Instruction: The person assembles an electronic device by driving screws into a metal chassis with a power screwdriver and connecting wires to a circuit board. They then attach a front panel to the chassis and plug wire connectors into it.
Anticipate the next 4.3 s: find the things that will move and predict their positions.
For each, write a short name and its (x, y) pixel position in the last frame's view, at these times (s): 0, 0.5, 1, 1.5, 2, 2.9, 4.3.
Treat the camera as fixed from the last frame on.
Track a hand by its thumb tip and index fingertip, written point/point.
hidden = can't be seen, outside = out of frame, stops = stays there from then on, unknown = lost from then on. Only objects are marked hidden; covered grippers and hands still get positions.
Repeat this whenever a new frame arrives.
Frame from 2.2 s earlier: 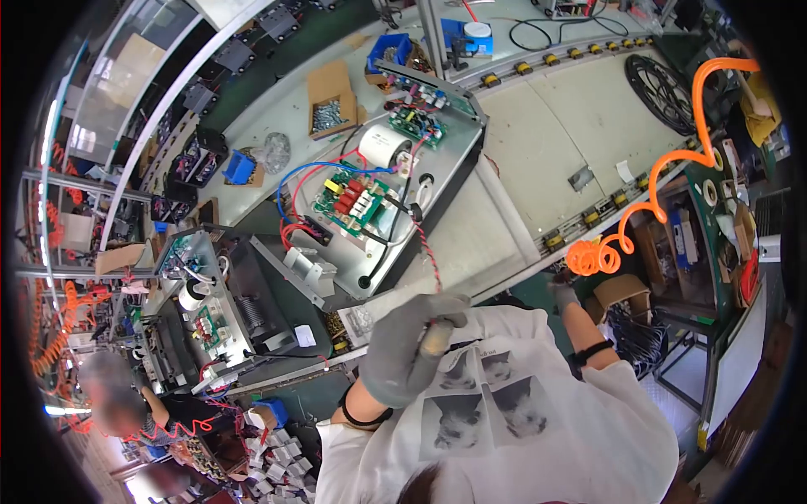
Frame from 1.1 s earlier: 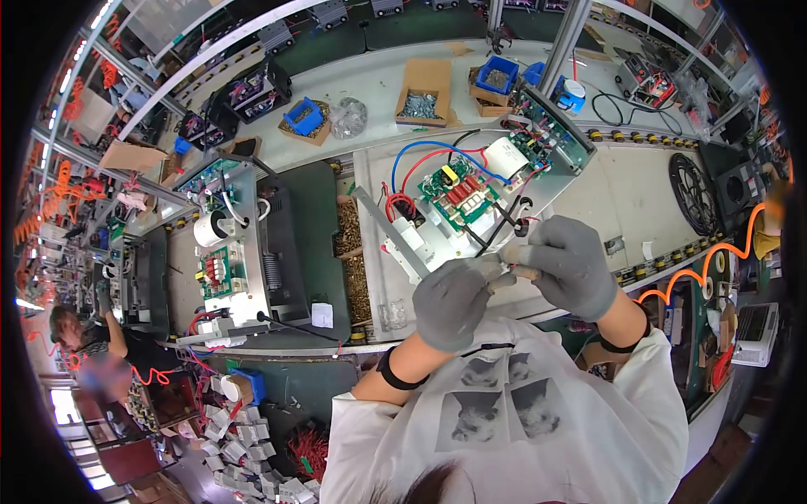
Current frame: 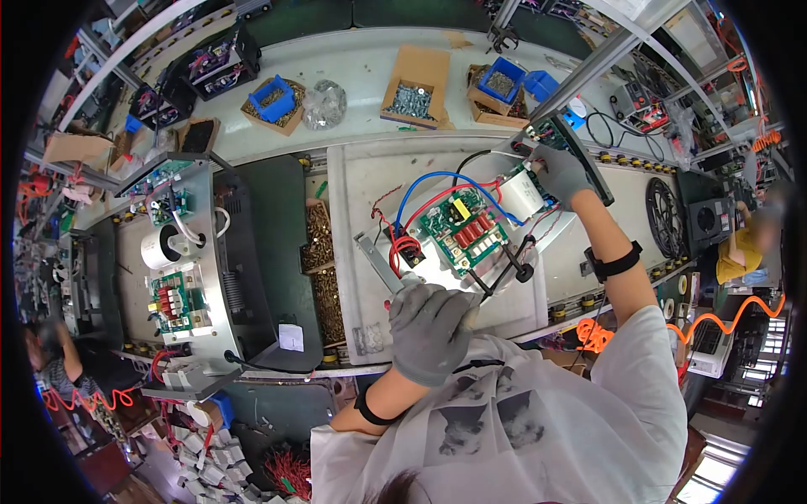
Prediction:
left hand: (470, 308)/(468, 300) (468, 308)/(467, 301) (468, 309)/(467, 303) (467, 310)/(465, 304) (465, 310)/(463, 304) (459, 307)/(453, 287) (537, 343)/(527, 333)
right hand: (540, 168)/(537, 163) (513, 151)/(512, 146) (541, 160)/(536, 156) (540, 163)/(532, 158) (537, 162)/(533, 156) (539, 170)/(533, 164) (585, 292)/(575, 265)

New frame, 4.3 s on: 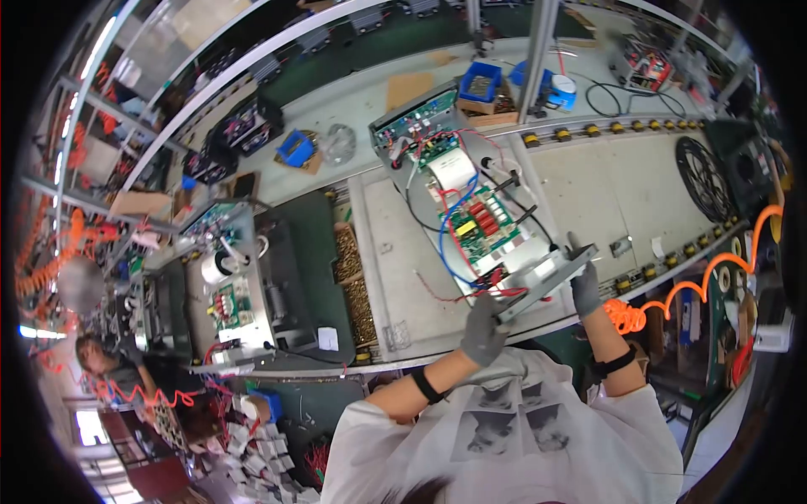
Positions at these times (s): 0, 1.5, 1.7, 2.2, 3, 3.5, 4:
open metal chassis with circuit boards: (473, 212) (528, 209) (569, 199) (604, 191) (569, 191) (561, 187) (564, 196)
light gray conveyor pallet: (448, 258) (480, 248) (503, 243) stops
twisted red wire with white connectors: hidden hidden hidden (410, 236) (347, 237) (430, 258) (481, 293)
left hand: (512, 317)/(503, 308) (423, 315)/(422, 314) (436, 305)/(437, 305) (410, 248)/(408, 238) (332, 257)/(337, 257) (389, 288)/(393, 275) (467, 302)/(464, 291)
right hand: (576, 263)/(569, 238) (632, 251)/(641, 214) (667, 240)/(678, 207) (691, 233)/(699, 207) (663, 243)/(679, 210) (657, 233)/(677, 207) (488, 298)/(489, 288)

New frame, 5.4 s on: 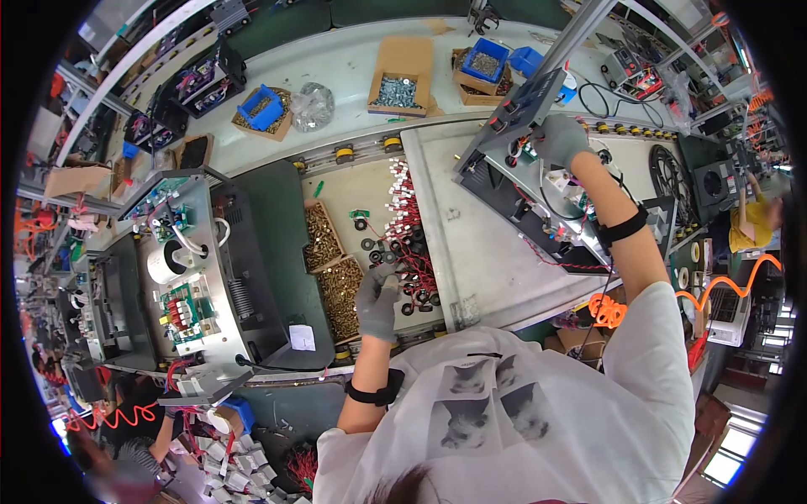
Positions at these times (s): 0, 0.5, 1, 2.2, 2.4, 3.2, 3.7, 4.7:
open metal chassis with circuit boards: (561, 183) (556, 183) (549, 187) (582, 194) (582, 194) (570, 195) (563, 195) (563, 195)
twisted red wire with white connectors: (537, 141) (531, 145) (533, 148) (611, 170) (600, 164) (576, 164) (571, 159) hidden
left hand: (393, 277)/(392, 269) (390, 278)/(390, 271) (394, 277)/(393, 267) (435, 289)/(436, 280) (439, 300)/(441, 291) (423, 292)/(424, 285) (411, 290)/(414, 284) (415, 289)/(413, 278)
right hand: (542, 141)/(540, 139) (543, 142)/(545, 143) (539, 140)/(539, 137) (636, 227)/(632, 222) (637, 201)/(634, 196) (605, 216)/(605, 200) (609, 215)/(607, 212) (604, 203)/(597, 193)

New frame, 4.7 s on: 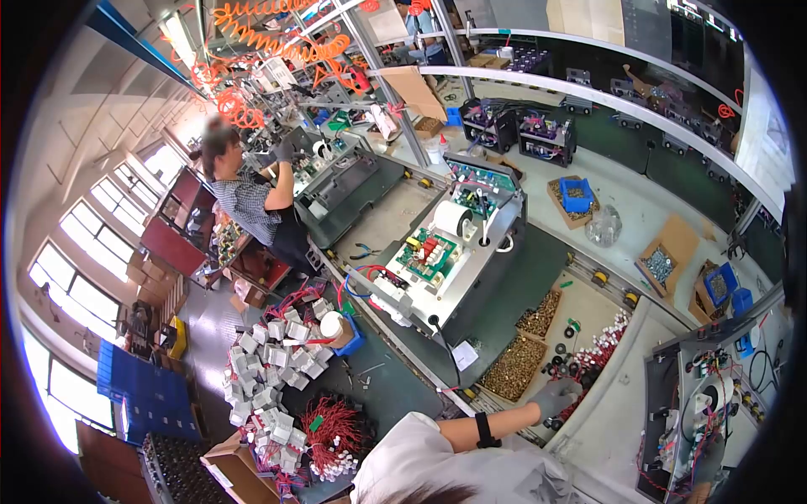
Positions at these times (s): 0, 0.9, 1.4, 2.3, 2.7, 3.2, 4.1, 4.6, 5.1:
open metal chassis with circuit boards: (694, 416) (691, 418) (696, 412) (698, 414) (695, 416) (699, 417) (699, 441) (696, 444) (705, 455)
light gray conveyor pallet: (630, 409) (630, 409) (630, 409) (630, 409) (630, 409) (630, 409) (631, 444) (621, 459) (648, 444)
left hand: (573, 398)/(577, 391) (576, 403)/(581, 397) (582, 395)/(586, 387) (575, 396)/(579, 394) (575, 396)/(579, 392) (558, 409)/(565, 401) (559, 489)/(562, 479) (541, 480)/(546, 469) (593, 479)/(596, 469)
right hand: (708, 440)/(710, 431) (675, 425)/(679, 414) (703, 379)/(708, 367) (702, 448)/(705, 447) (701, 448)/(703, 442) (661, 483)/(682, 482) outside (683, 437)/(690, 432) outside

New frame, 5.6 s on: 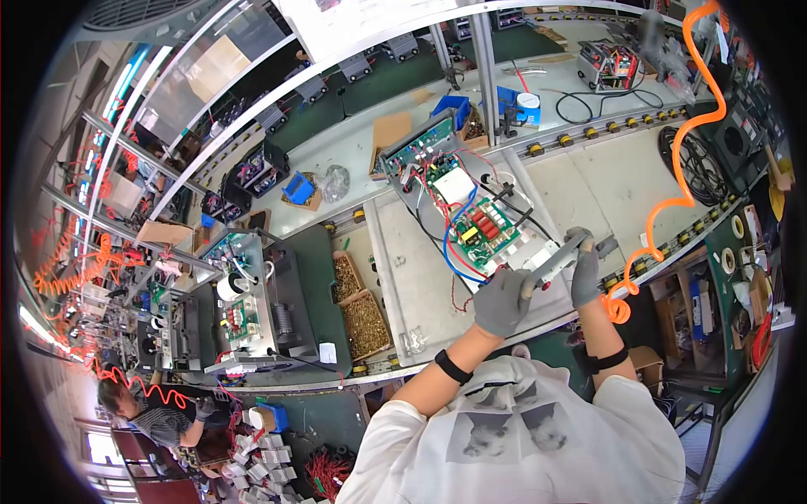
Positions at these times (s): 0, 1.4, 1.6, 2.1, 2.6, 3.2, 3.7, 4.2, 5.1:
open metal chassis with circuit boards: (473, 217) (637, 167) (671, 168) stops
open metal chassis with circuit boards: (252, 312) (252, 312) (252, 312) (252, 312) (252, 312) (252, 312) (252, 312) (254, 310) (331, 280)
light gray conveyor pallet: (454, 265) (573, 197) (615, 193) stops
dark green conveyor pallet: (306, 290) (306, 290) (306, 290) (306, 290) (306, 290) (306, 290) (306, 290) (308, 299) (306, 312)
left hand: (529, 279)/(525, 273) (618, 252)/(615, 224) (534, 276)/(529, 250) (435, 337)/(433, 333) outside/(364, 488) (201, 493)/(201, 498) (189, 369)/(189, 365) (210, 358)/(217, 366) (319, 379)/(310, 353)
right hand: (587, 235)/(569, 227) (580, 333)/(580, 320) (565, 335)/(561, 325) (543, 351)/(537, 345) (434, 400)/(419, 392) (241, 495)/(222, 473) (253, 364)/(262, 360) (303, 347)/(314, 348) (348, 240)/(337, 240)

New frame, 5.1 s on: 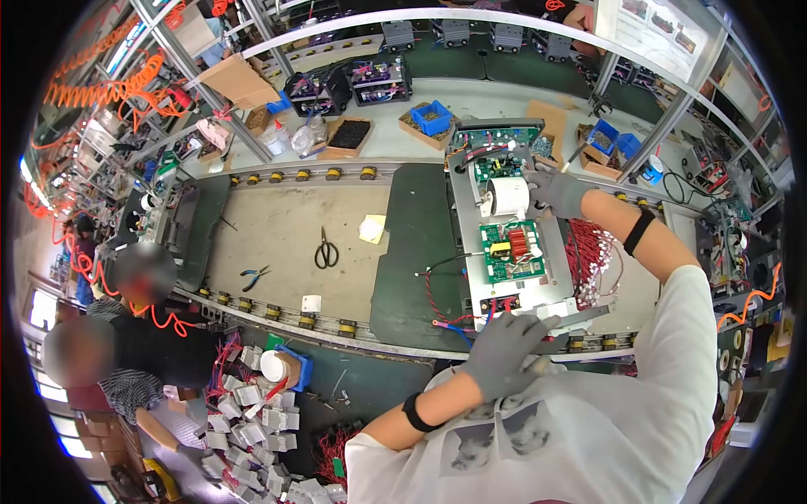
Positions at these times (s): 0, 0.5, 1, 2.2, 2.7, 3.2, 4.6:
left hand: (545, 356)/(552, 322) (490, 260)/(492, 238) (508, 261)/(504, 253) (513, 283)/(508, 274) (508, 279)/(505, 274) (517, 275)/(513, 272) (517, 278)/(509, 271)
right hand: (547, 205)/(537, 199) (556, 264)/(567, 257) (515, 262)/(521, 260) (511, 266)/(523, 269) (509, 269)/(520, 273) (546, 242)/(557, 245) (502, 229)/(519, 232)

